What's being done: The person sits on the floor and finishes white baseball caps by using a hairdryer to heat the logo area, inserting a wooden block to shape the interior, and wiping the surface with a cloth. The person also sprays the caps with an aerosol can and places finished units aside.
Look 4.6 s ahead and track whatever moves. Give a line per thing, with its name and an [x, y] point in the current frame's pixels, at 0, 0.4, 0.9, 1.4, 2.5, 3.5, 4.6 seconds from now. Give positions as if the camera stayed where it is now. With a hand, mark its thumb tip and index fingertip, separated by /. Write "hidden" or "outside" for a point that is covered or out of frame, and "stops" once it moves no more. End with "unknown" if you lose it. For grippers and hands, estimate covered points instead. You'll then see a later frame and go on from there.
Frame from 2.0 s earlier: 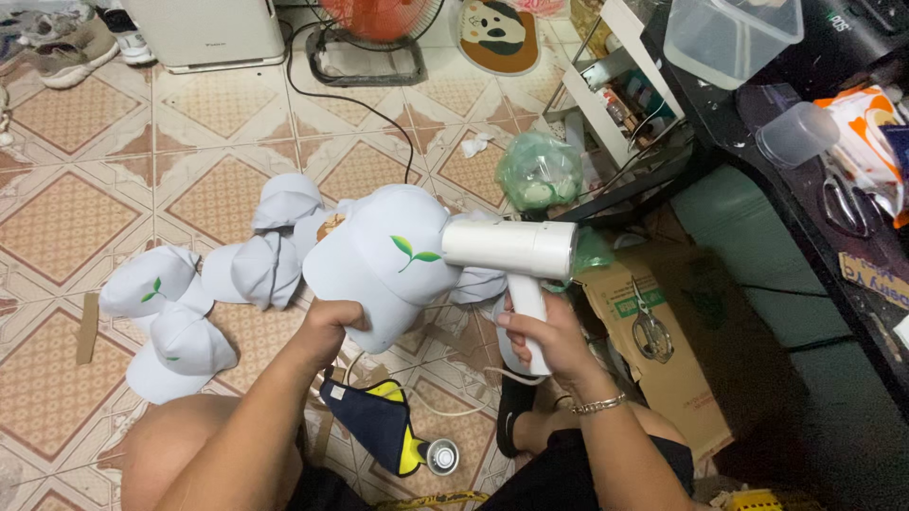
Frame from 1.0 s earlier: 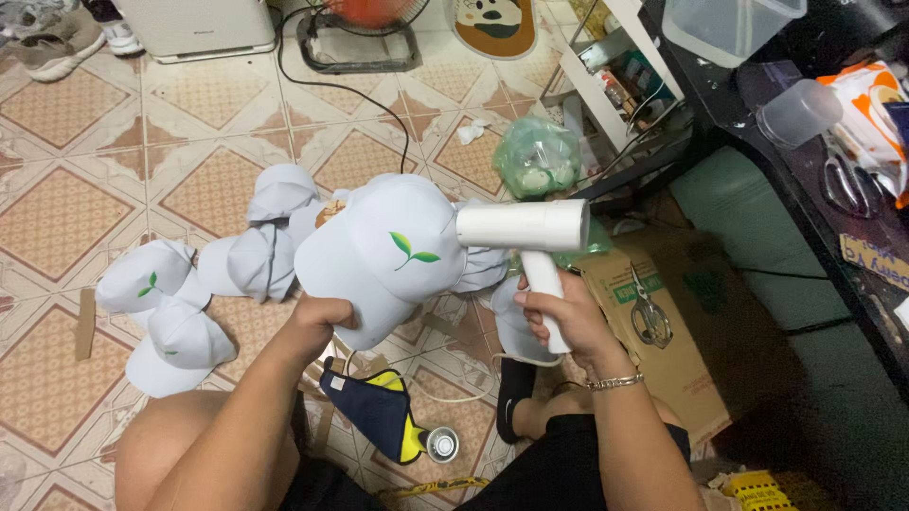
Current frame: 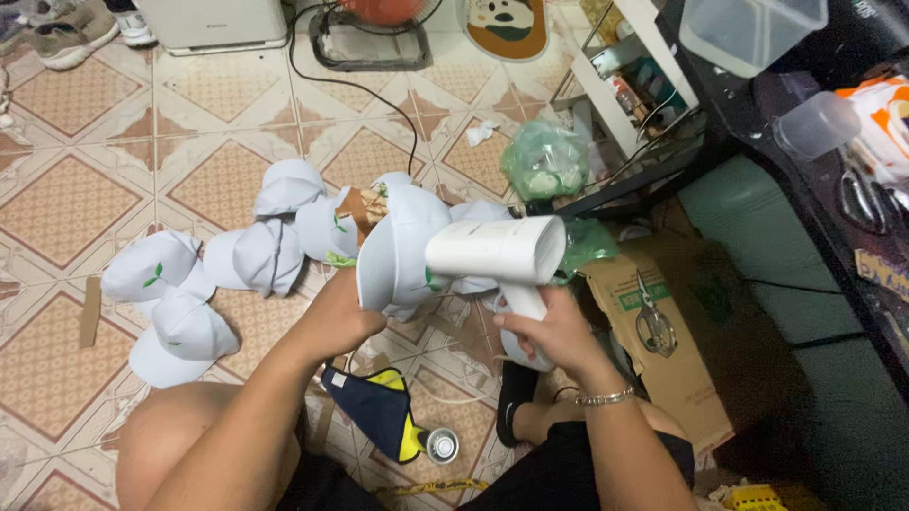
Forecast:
white baseball cap with green sprout logo: [399, 247] [401, 252] [400, 257] [395, 287] [427, 241] [432, 263] [440, 289]
white handheld hairdryer-style steamer: [500, 258] [487, 261] [491, 247] [467, 281] [526, 228] [515, 237] [522, 240]
green and brown plush stuffing bundle: [364, 210] [363, 224] [364, 223] [375, 239] [374, 225] [382, 231] [398, 244]
left hand: [378, 320]/[395, 288] [387, 320]/[400, 286] [383, 321]/[396, 289] [387, 323]/[401, 289] [380, 339]/[407, 260] [384, 358]/[412, 291] [375, 368]/[420, 304]
right hand: [501, 318]/[506, 306] [489, 324]/[495, 302] [491, 312]/[500, 292] [495, 331]/[492, 301] [520, 294]/[517, 282] [513, 300]/[510, 285] [537, 306]/[534, 279]

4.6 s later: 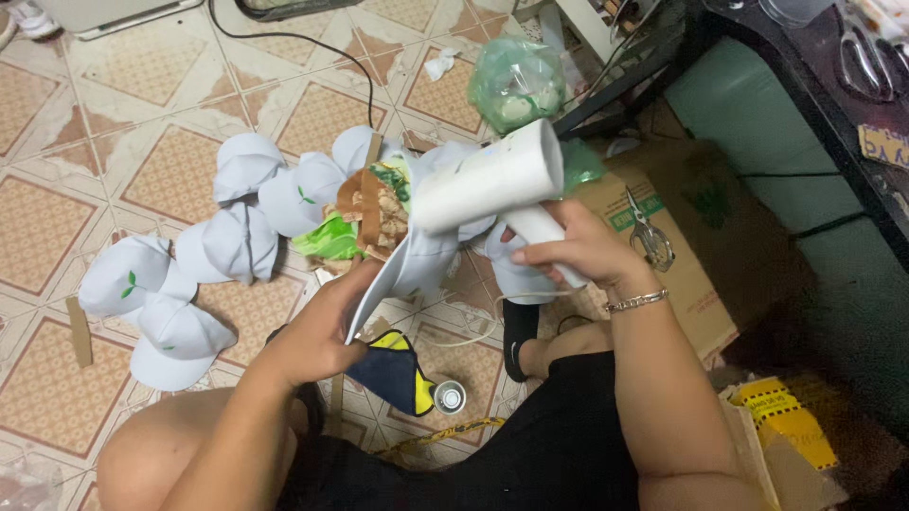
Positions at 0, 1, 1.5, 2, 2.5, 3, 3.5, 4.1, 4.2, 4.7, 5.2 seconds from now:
white baseball cap with green sprout logo: [415, 255] [398, 233] [362, 242] [362, 234] [355, 230] [353, 227] [338, 230] [325, 225] [326, 223] [319, 218] [377, 239]
white handheld hairdryer-style steamer: [494, 187] [514, 173] [487, 193] [491, 177] [477, 198] [486, 179] [482, 181] [458, 201] [466, 190] [442, 217] [552, 147]
green and brown plush stuffing bundle: [361, 216] [350, 194] [314, 197] [308, 192] [302, 192] [296, 185] [275, 201] [252, 219] [251, 220] [334, 267] [424, 318]
left hand: [362, 348]/[396, 275] [348, 335]/[352, 241] [330, 314]/[352, 240] [329, 310]/[342, 240] [330, 306]/[339, 237] [322, 306]/[330, 232] [295, 276]/[314, 224] [317, 287]/[320, 239] [317, 277]/[321, 239] [266, 264]/[293, 213] [208, 236]/[333, 201]
right hand: [519, 256]/[514, 227] [526, 245]/[519, 229] [507, 260]/[504, 243] [500, 252]/[491, 237] [502, 263]/[496, 237] [500, 252]/[500, 227] [486, 252]/[487, 236] [466, 266]/[475, 251] [463, 261]/[471, 244] [446, 281]/[455, 260] [492, 219]/[501, 204]

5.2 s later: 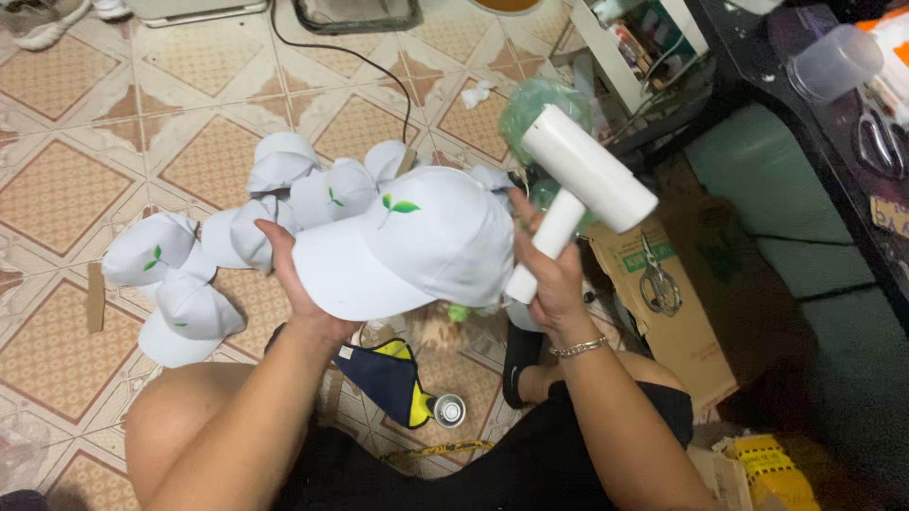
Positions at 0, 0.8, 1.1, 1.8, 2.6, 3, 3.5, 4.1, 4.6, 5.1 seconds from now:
white baseball cap with green sprout logo: [409, 244] [345, 197] [340, 207] [338, 203] [340, 205] [337, 208] [337, 200] [327, 224] [328, 222] [334, 228]
white handheld hairdryer-style steamer: [584, 177] [507, 209] [485, 223] [457, 258] [446, 274] [464, 258] [476, 254] [493, 263] [484, 268] [514, 231]
green and brown plush stuffing bundle: [443, 325] [382, 272] [376, 281] [368, 278] [363, 288] [369, 291] [362, 286] hidden hidden hidden
left hand: [257, 222]/[371, 204] [264, 219]/[299, 192] [266, 221]/[305, 196] [265, 222]/[304, 195] [263, 224]/[298, 195] [261, 223]/[295, 194] [250, 224]/[283, 195] [229, 213]/[295, 182] stops
right hand: [520, 238]/[529, 226] [487, 264]/[487, 261] [478, 277]/[485, 271] [461, 312]/[463, 278] [472, 317]/[469, 276] [465, 308]/[473, 269] [480, 307]/[485, 268] [498, 316]/[502, 280] [498, 322]/[508, 268] [507, 284]/[518, 267]

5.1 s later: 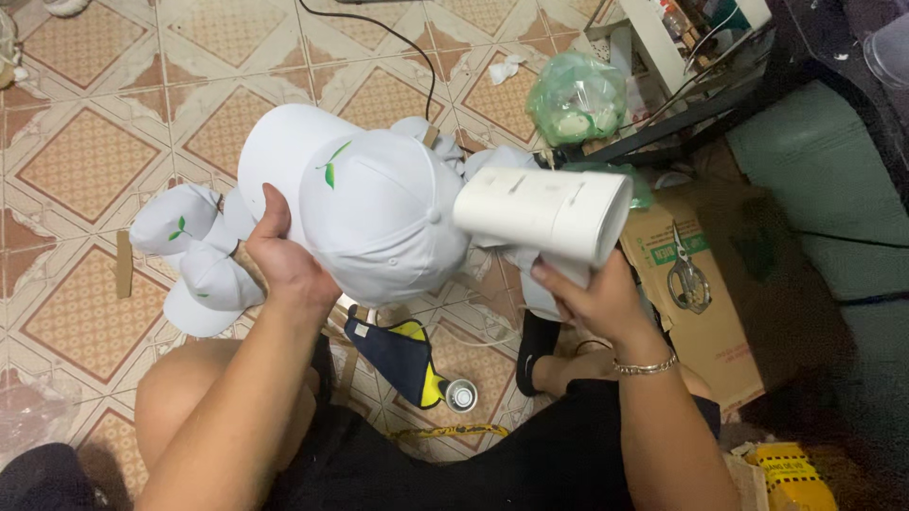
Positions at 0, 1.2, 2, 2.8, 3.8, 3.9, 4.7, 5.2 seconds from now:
white baseball cap with green sprout logo: [361, 206] [360, 204] [360, 210] [361, 220] [383, 260] [383, 257] [375, 201] [377, 191]
white handheld hairdryer-style steamer: [544, 217] [543, 218] [573, 210] [556, 247] [552, 286] [551, 279] [526, 218] [494, 243]
green and brown plush stuffing bundle: hidden hidden [427, 140] [436, 160] hidden hidden [373, 272] [354, 241]
left hand: [263, 183]/[318, 159] [265, 184]/[319, 159] [254, 178]/[312, 150] [266, 182]/[316, 158] [324, 203]/[356, 179] [319, 202]/[354, 177] [334, 200]/[342, 183] [356, 213]/[366, 197]
right hand: [534, 272]/[545, 255] [534, 275]/[548, 256] [563, 271]/[569, 266] [564, 312]/[567, 280] [572, 323]/[562, 298] [568, 333]/[566, 303] [514, 272]/[522, 268] [499, 295]/[508, 254]

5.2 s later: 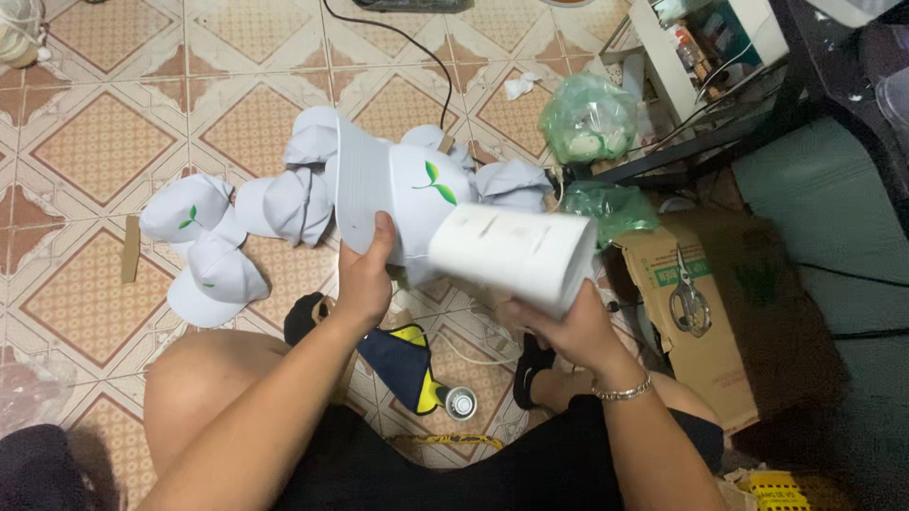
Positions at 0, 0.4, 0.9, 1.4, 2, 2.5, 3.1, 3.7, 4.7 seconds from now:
white baseball cap with green sprout logo: [402, 196] [408, 206] [412, 186] [395, 189] [364, 205] [389, 205] [533, 396] [499, 493] [605, 327]
white handheld hairdryer-style steamer: [513, 255] [517, 245] [505, 240] [534, 221] [459, 317] [470, 323] hidden hidden [476, 318]
green and brown plush stuffing bundle: [371, 243] [356, 216] [337, 182] [321, 203] hidden hidden [431, 384] [422, 427] [176, 487]
left hand: [382, 216]/[389, 202] [336, 231]/[414, 216] [425, 271]/[426, 219] [406, 267]/[409, 219] [368, 234]/[365, 205] [376, 223]/[384, 203] outside/[541, 432] [513, 505]/[490, 466] outside/[354, 495]
right hand: [514, 307]/[525, 267] [524, 297]/[528, 267] [507, 301]/[523, 270] [522, 273]/[535, 268] [467, 338]/[476, 334] [454, 341]/[448, 313] [635, 446]/[638, 431] outside/[555, 499] [693, 331]/[686, 335]

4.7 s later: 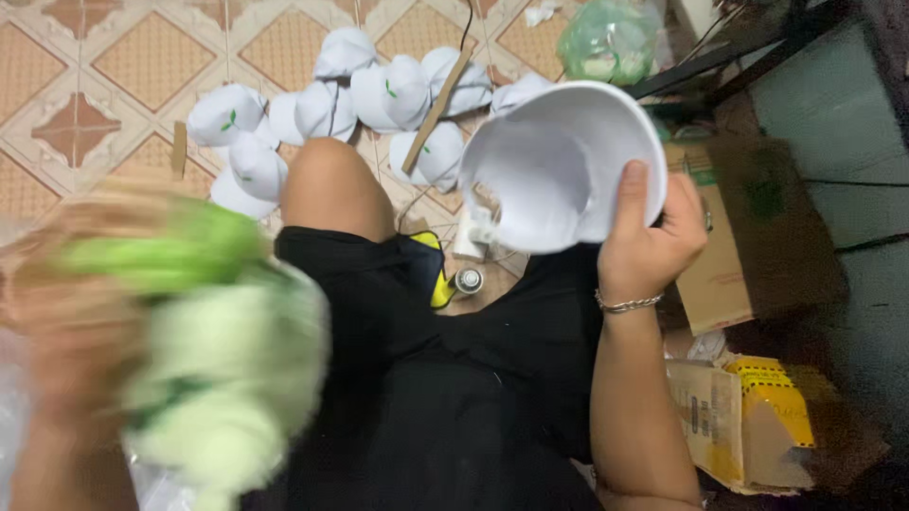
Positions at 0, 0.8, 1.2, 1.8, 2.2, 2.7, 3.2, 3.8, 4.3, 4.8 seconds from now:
white baseball cap with green sprout logo: [561, 168] [276, 118] [314, 105] [215, 108] [231, 107] [339, 132] [384, 169] [384, 169] [384, 169] [390, 197]
green and brown plush stuffing bundle: [192, 326] [325, 389] stops
long brown cardboard strip: hidden [353, 253] [353, 253] [368, 242] [385, 164] [489, 108] [493, 157] [435, 178] [446, 212] [390, 226]
left hand: [319, 344]/[340, 314] [266, 134]/[271, 106] [276, 89]/[289, 75] [192, 101]/[199, 88] [224, 97]/[219, 90] [335, 140]/[313, 130] [445, 183]/[444, 188] [430, 200]/[428, 207] [423, 257]/[406, 241] [408, 274]/[406, 263]
right hand: [635, 163]/[632, 174] [429, 233]/[445, 216] [424, 278]/[436, 266] [380, 229]/[377, 223] [421, 156]/[426, 150] [573, 70]/[584, 62] [536, 161]/[557, 153] [446, 206]/[442, 199] [449, 218]/[461, 205] [401, 220]/[405, 221]

